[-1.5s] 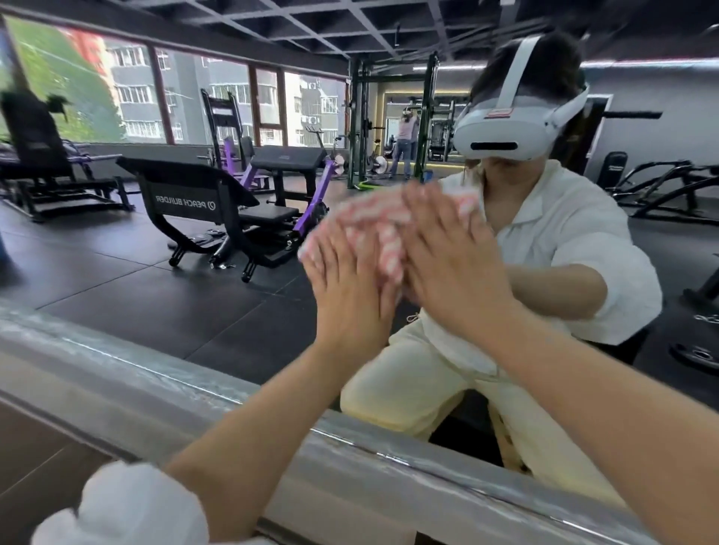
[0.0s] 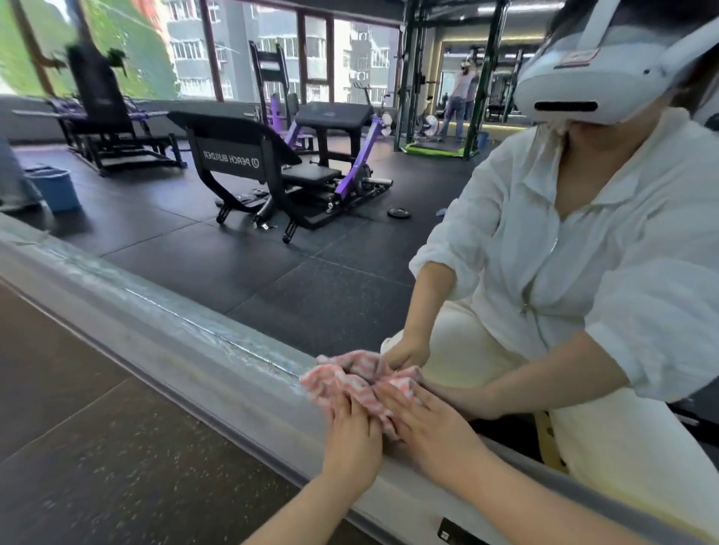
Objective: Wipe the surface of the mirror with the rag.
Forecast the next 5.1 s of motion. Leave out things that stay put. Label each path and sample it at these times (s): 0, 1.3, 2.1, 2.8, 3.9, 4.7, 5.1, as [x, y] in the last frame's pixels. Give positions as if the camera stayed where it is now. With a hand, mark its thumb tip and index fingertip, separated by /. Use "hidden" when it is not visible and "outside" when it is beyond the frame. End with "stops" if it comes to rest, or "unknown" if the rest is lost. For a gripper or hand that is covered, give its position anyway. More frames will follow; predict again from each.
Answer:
pink and white striped rag: [359, 391] [374, 93] [310, 102] [272, 94] outside [264, 105] [291, 145]
left hand: [373, 409]/[362, 381] [338, 102]/[344, 119] [221, 111]/[281, 93] [246, 149]/[260, 86] outside [261, 114]/[260, 41] [278, 153]/[282, 83]
right hand: [409, 445]/[380, 406] [468, 92]/[389, 48] [340, 156]/[356, 95] [303, 88]/[335, 59] outside [270, 105]/[326, 52] [301, 174]/[354, 139]

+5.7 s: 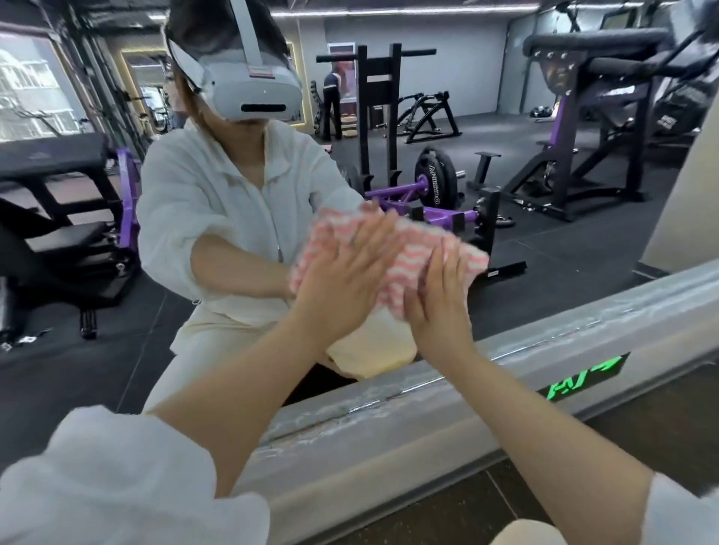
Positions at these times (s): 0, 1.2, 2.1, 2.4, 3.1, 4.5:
pink and white striped rag: [393, 261] [331, 323] [236, 133] [172, 5] [300, 394] [6, 82]
left hand: [383, 279]/[396, 230] [300, 355]/[311, 295] [200, 174]/[180, 91] [138, 55]/outside [239, 445]/[288, 405] outside
right hand: [409, 285]/[440, 244] [318, 328]/[341, 291] [225, 130]/[223, 43] [158, 3]/outside [332, 417]/[325, 384] [4, 77]/outside

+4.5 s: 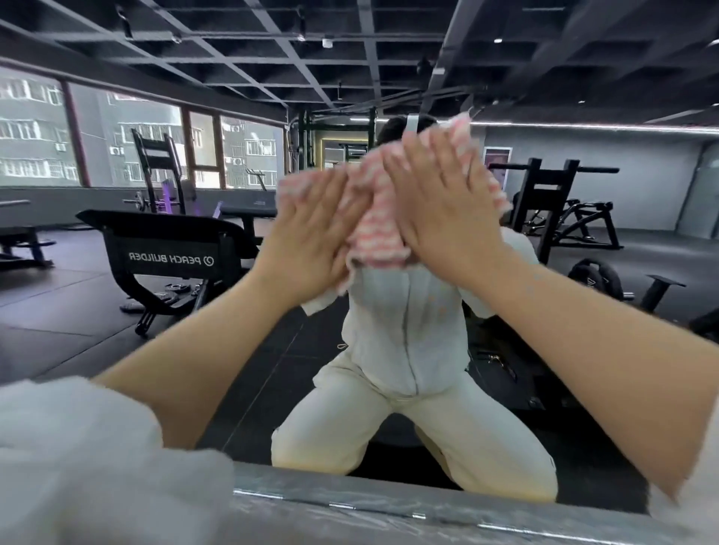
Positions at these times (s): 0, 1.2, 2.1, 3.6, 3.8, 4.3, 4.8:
pink and white striped rag: [388, 200] [414, 493] [361, 295] [321, 256] [304, 241] [299, 252] [289, 250]
left hand: [356, 240]/[359, 181] [373, 519]/[392, 514] [341, 328]/[337, 277] [306, 288]/[293, 235] [284, 273]/[275, 227] [281, 253]/[283, 265] [276, 272]/[256, 213]
right hand: [392, 199]/[392, 143] [492, 515]/[425, 477] [367, 308]/[377, 251] [354, 271]/[363, 217] [324, 241]/[348, 199] [316, 259]/[346, 226] [286, 259]/[306, 215]

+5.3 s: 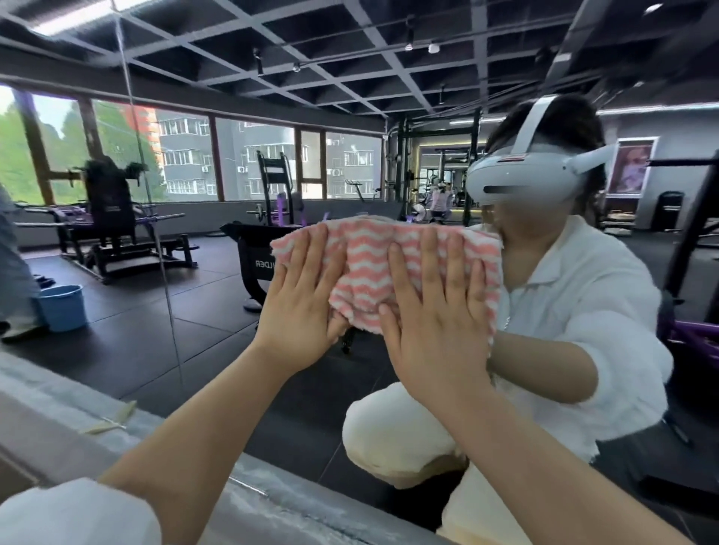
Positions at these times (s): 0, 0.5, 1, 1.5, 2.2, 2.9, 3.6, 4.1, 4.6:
pink and white striped rag: [384, 272] [320, 287] [303, 226] [229, 291] [228, 321] [255, 275] [330, 250] [358, 356] [419, 360]
left hand: [353, 297]/[340, 232] [308, 315]/[285, 262] [281, 251]/[272, 203] [210, 320]/[179, 287] [218, 346]/[180, 311] [212, 276]/[231, 254] [336, 263]/[310, 209] [365, 368]/[364, 321] [427, 380]/[432, 323]
right hand: [389, 292]/[405, 235] [324, 310]/[321, 259] [302, 241]/[306, 190] [231, 314]/[236, 286] [232, 355]/[218, 307] [272, 297]/[263, 245] [354, 271]/[352, 218] [394, 392]/[377, 338] [444, 395]/[448, 353]

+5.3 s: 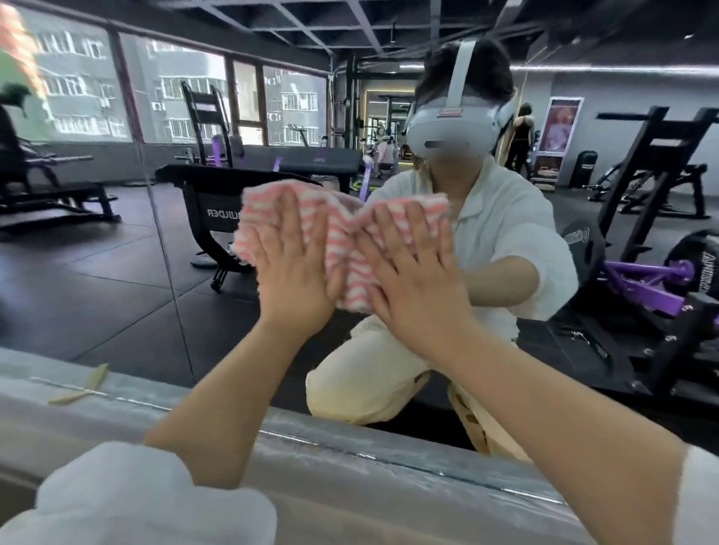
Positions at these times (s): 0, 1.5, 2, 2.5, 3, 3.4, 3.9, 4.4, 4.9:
pink and white striped rag: [343, 242] [224, 378] [270, 388] [325, 399] [335, 308] [325, 365] [477, 308] [509, 356] [335, 345]
left hand: [337, 250]/[314, 195] [225, 386]/[198, 391] unknown
right hand: [368, 280]/[364, 221] [404, 522]/[376, 480] [402, 516]/[378, 479] [403, 516]/[378, 476] [401, 517]/[376, 477] [376, 482]/[353, 441] [501, 370]/[508, 331] [486, 371]/[517, 325] [313, 385]/[298, 332]

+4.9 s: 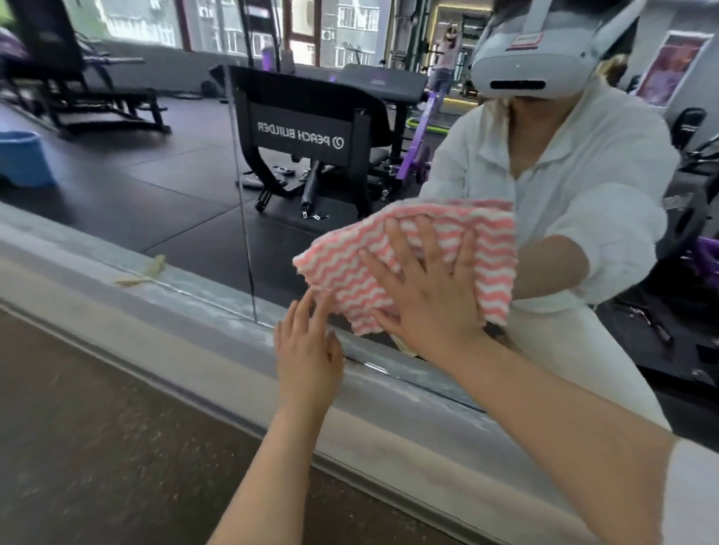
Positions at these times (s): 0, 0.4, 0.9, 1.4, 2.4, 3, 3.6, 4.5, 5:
pink and white striped rag: [410, 264] [312, 269] [369, 322] [418, 344] [656, 440] [634, 241] outside outside [661, 425]
left hand: [326, 331]/[328, 293] [266, 351]/[260, 322] [284, 345]/[284, 315] [341, 360]/[349, 335] [471, 409]/[480, 382] [615, 266]/[581, 197] outside outside [588, 404]/[648, 413]
right hand: [378, 303]/[371, 242] [297, 303]/[264, 283] [369, 350]/[337, 333] [394, 367]/[368, 350] [616, 439]/[571, 414] [601, 262]/[604, 208] outside outside [708, 499]/[682, 478]

